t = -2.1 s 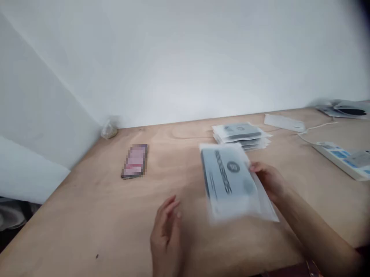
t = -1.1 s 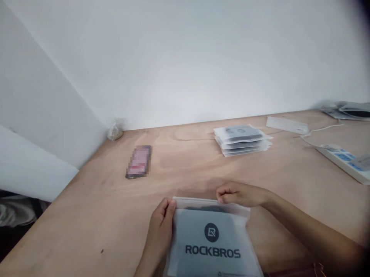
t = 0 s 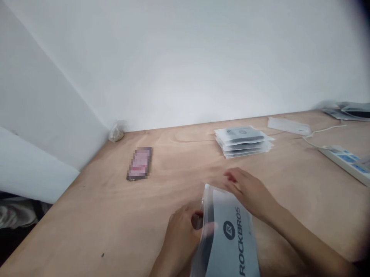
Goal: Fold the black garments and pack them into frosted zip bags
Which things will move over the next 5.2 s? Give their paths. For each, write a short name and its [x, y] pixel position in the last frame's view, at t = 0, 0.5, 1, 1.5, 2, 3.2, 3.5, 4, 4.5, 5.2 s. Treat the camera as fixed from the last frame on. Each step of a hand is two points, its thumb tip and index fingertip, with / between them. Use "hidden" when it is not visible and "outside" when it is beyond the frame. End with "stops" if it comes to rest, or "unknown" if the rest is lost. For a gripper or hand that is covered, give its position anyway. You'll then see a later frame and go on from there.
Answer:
frosted ROCKBROS zip bag: [228, 235] [231, 226] [281, 205] [297, 197] stops
black garment: hidden [220, 230] [195, 198] [204, 208] [207, 208] [206, 228] [208, 227] [206, 223] [203, 220] [204, 215]
left hand: [208, 220]/[209, 217] [227, 227]/[231, 226] [183, 207]/[184, 196] [194, 233]/[189, 225] [164, 228]/[159, 218] [146, 232]/[156, 233] [173, 218]/[178, 220] [193, 214]/[192, 191] [169, 221]/[165, 198] unknown
right hand: [228, 183]/[226, 181] [245, 217]/[249, 191] [292, 182]/[290, 173] [271, 197]/[270, 181] [243, 200]/[243, 183] [267, 219]/[254, 224] [244, 191]/[230, 189] [226, 208]/[219, 186] [224, 210]/[223, 187] [245, 275]/[225, 238]

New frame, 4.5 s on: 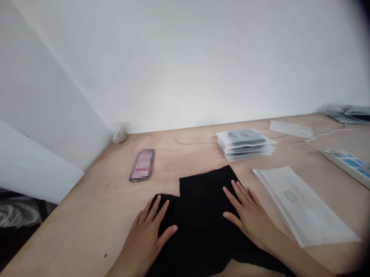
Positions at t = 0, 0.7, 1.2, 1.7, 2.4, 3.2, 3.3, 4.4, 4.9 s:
frosted ROCKBROS zip bag: [242, 136] [242, 136] [242, 136] [242, 136] [242, 136] [242, 136] [241, 136] [220, 256] [213, 250]
right hand: [225, 213]/[224, 189] outside/[226, 241] [233, 259]/[216, 246] [197, 266]/[192, 264] [223, 239]/[224, 207] [248, 144]/[242, 147] [247, 143]/[243, 145] [215, 210]/[224, 221] [220, 219]/[231, 234]

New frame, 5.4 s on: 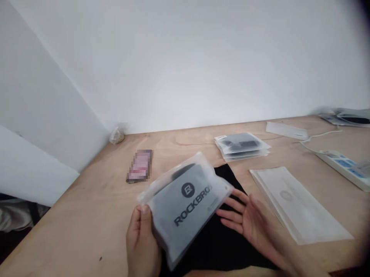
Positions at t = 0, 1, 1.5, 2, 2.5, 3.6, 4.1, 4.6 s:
frosted ROCKBROS zip bag: [186, 206] [216, 225] [306, 189] [300, 196] stops
black garment: hidden [200, 230] [177, 207] [199, 213] [211, 214] [208, 223] [204, 226] [204, 226]
left hand: [150, 205]/[158, 208] [207, 230]/[206, 230] [186, 215]/[180, 220] [191, 220]/[202, 214] [210, 230]/[193, 196] [164, 230]/[157, 230] [141, 228]/[136, 220] unknown
right hand: [246, 193]/[227, 189] [235, 209]/[226, 215] [324, 178]/[317, 182] [292, 184]/[291, 180] [221, 215]/[216, 198] [251, 209]/[248, 183] [253, 216]/[242, 188] [250, 205]/[243, 187]

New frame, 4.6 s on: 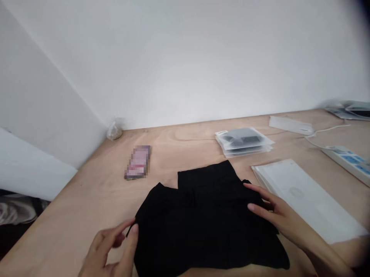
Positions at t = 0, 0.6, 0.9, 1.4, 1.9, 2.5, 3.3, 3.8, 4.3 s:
frosted zip bag with label: [243, 138] [243, 138] [243, 138] [243, 138] [243, 138] [243, 138] [243, 138] [244, 138] [239, 208]
black garment: [203, 225] [208, 213] [207, 211] [208, 216] [209, 222] [206, 223] [207, 217] [211, 218] [211, 218]
right hand: [252, 204]/[245, 184] [240, 167]/[245, 176] [231, 162]/[232, 161] [251, 199]/[247, 193] [268, 221]/[259, 221] [212, 231]/[205, 200] [230, 205]/[229, 186] [244, 143]/[240, 143] [254, 183]/[246, 186]

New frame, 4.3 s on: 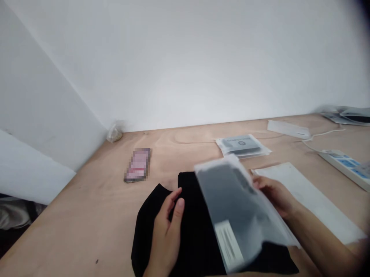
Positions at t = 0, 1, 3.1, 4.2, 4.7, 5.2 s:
frosted zip bag with label: [240, 212] [204, 247] [301, 204] [313, 201] stops
black garment: hidden hidden [203, 218] [216, 226] [210, 228] [210, 215]
left hand: [181, 199]/[182, 190] [170, 195]/[168, 210] [184, 226]/[184, 204] [187, 237]/[190, 232] [168, 203]/[174, 194] [180, 176]/[178, 173]
right hand: [254, 186]/[247, 189] [235, 216]/[245, 227] [302, 183]/[302, 180] [252, 216]/[253, 192] [256, 195]/[251, 177] [241, 167]/[240, 166]

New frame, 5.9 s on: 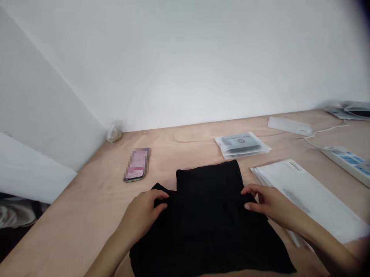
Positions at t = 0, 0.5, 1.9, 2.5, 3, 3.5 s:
frosted ROCKBROS zip bag: [241, 143] [241, 143] [241, 143] [241, 143] [240, 143] [235, 214]
left hand: [164, 203]/[168, 199] [133, 230]/[129, 219] unknown
right hand: [247, 203]/[244, 195] [251, 223]/[242, 213] [215, 231]/[217, 196] [221, 223]/[219, 195] [241, 151]/[237, 150] [250, 189]/[245, 191]

